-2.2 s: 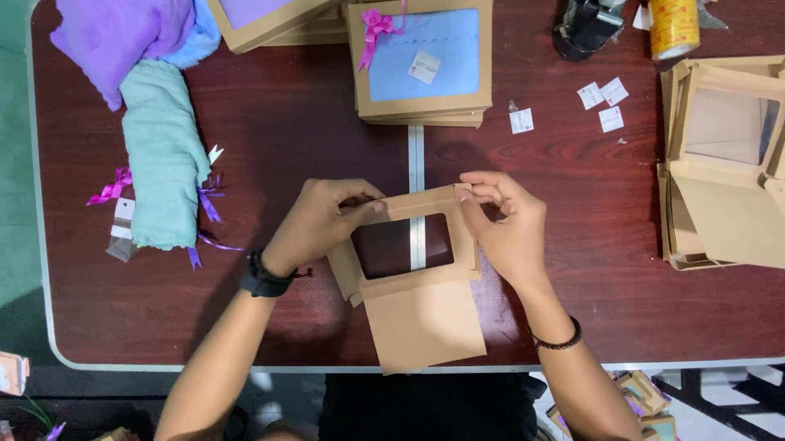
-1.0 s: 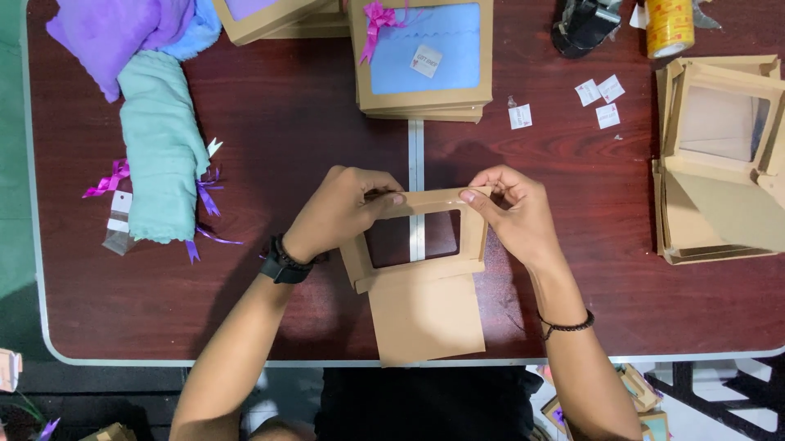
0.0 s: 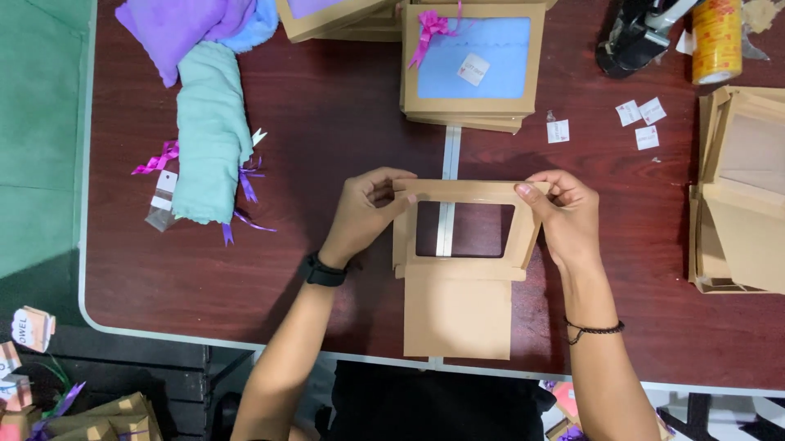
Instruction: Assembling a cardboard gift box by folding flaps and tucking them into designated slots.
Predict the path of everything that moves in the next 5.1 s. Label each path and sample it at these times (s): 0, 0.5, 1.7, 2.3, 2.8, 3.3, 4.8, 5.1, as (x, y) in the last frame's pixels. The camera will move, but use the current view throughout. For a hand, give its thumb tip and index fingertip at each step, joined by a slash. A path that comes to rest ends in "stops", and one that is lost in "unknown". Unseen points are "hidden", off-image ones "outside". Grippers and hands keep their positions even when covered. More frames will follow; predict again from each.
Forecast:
brown cardboard gift box with clear window: (459, 266) (453, 264) (448, 258) (453, 261) (450, 258) (458, 244) (458, 269) (458, 260)
left hand: (412, 195)/(417, 175) (408, 180)/(411, 172) (408, 177)/(406, 178) (405, 173)/(405, 179) (400, 170)/(401, 173) (412, 192)/(416, 193) (411, 183)/(407, 230) (411, 179)/(414, 224)
right hand: (520, 189)/(529, 182) (516, 185)/(527, 180) (512, 186)/(523, 177) (517, 179)/(525, 173) (518, 183)/(525, 174) (525, 188)/(533, 189) (529, 204)/(526, 239) (523, 201)/(523, 231)

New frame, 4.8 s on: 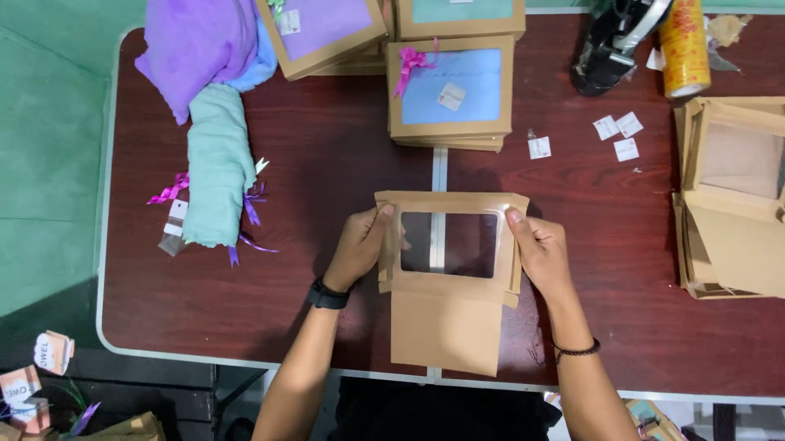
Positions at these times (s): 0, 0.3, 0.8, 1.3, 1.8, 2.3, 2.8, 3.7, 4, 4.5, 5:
brown cardboard gift box with clear window: (448, 279) (447, 271) (450, 254) (448, 264) (450, 265) (455, 265) (455, 261) (456, 270) (457, 270) (459, 267) (456, 250)
left hand: (396, 200)/(395, 243) (397, 196)/(402, 238) (392, 212)/(412, 203) (399, 219)/(404, 196) (404, 221)/(409, 196) (407, 222)/(412, 197) (408, 222)/(413, 195) (414, 224)/(414, 229) (421, 223)/(435, 236) (425, 230)/(439, 247) (407, 231)/(409, 260)
right hand: (515, 216)/(515, 249) (509, 213)/(511, 241) (524, 204)/(492, 214) (521, 205)/(518, 181) (530, 197)/(543, 214) (531, 200)/(549, 198) (529, 201)/(535, 190) (542, 213)/(534, 188) (520, 220)/(548, 194) (522, 209)/(511, 221) (504, 219)/(503, 252)

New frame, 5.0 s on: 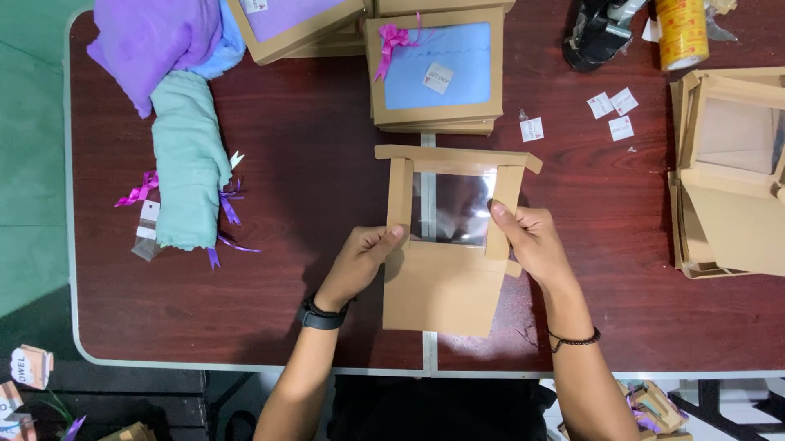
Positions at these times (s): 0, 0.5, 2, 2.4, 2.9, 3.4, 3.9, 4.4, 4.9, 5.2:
brown cardboard gift box with clear window: (448, 243) (442, 223) (431, 270) (428, 279) (438, 273) (444, 265) (443, 269) (431, 267) (436, 263) (438, 258)
left hand: (396, 224)/(399, 254) (396, 223)/(386, 254) (395, 198)/(413, 240) (384, 205)/(416, 225) (393, 208)/(415, 208) (405, 218)/(402, 198) (381, 201)/(405, 211) (376, 190)/(404, 211) (392, 186)/(406, 233) (385, 195)/(404, 236)
right hand: (497, 208)/(497, 243) (499, 219)/(496, 243) (486, 215)/(464, 237) (487, 212)/(472, 240) (494, 209)/(471, 226) (483, 210)/(478, 223) (500, 197)/(476, 218) (502, 202)/(482, 229) (498, 205)/(477, 218) (500, 202)/(475, 213)

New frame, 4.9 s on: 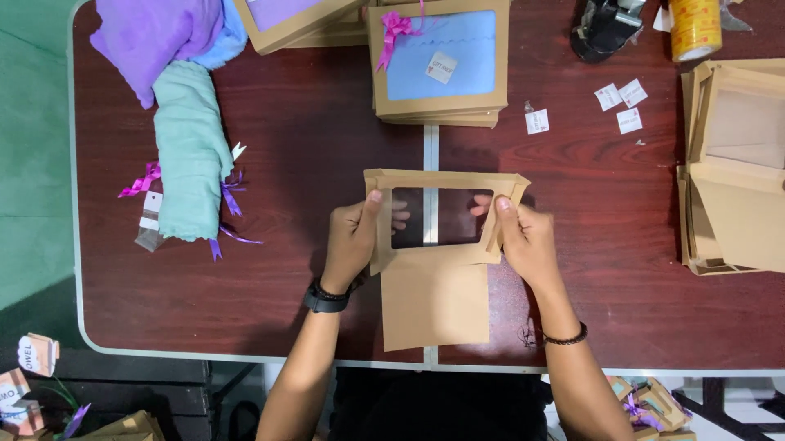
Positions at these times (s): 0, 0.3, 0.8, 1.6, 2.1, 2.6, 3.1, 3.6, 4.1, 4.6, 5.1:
brown cardboard gift box with clear window: (435, 256) (438, 251) (438, 238) (453, 204) stops
left hand: (390, 177)/(404, 225) (383, 186)/(403, 228) (381, 188)/(409, 222) (381, 197)/(375, 240) (371, 192)/(368, 233) (383, 217)/(398, 194) (391, 222)/(395, 201) (394, 216)/(395, 199) (390, 215)/(392, 196) (395, 216)/(397, 199) (390, 215)/(395, 225)
right hand: (500, 197)/(478, 210) (501, 194)/(475, 205) (504, 199)/(480, 204) (527, 180)/(503, 219) (519, 192)/(494, 217) (528, 184)/(497, 203) (534, 204)/(508, 211) (512, 220)/(506, 239) (509, 225)/(501, 238) (506, 228)/(500, 229) (511, 223)/(500, 237)

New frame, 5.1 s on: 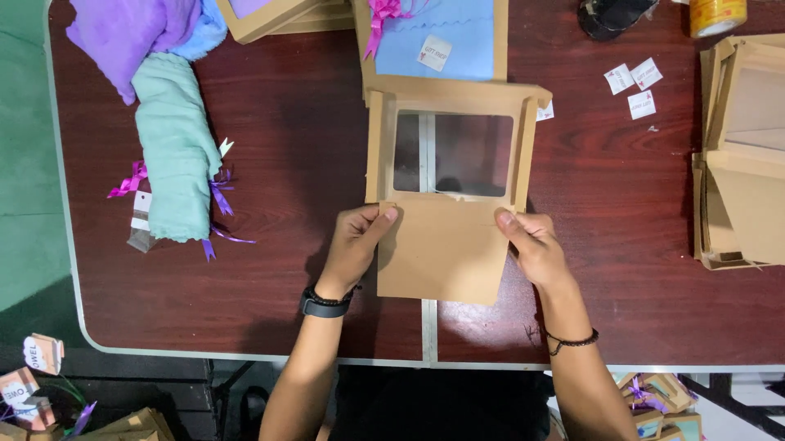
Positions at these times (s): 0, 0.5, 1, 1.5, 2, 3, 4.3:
brown cardboard gift box with clear window: (446, 197) (442, 201) (438, 201) (434, 198) (442, 199) (464, 144) (452, 216)
left hand: (387, 211)/(392, 221) (384, 208)/(379, 247) (389, 207)/(378, 245) (389, 207)/(385, 234) (388, 213)/(385, 191) (410, 257)/(385, 201) (392, 205)/(397, 185)
right hand: (513, 216)/(502, 231) (504, 217)/(501, 249) (492, 214)/(501, 251) (475, 218)/(480, 236) (482, 220)/(495, 203) (444, 290)/(430, 277) (508, 212)/(513, 189)

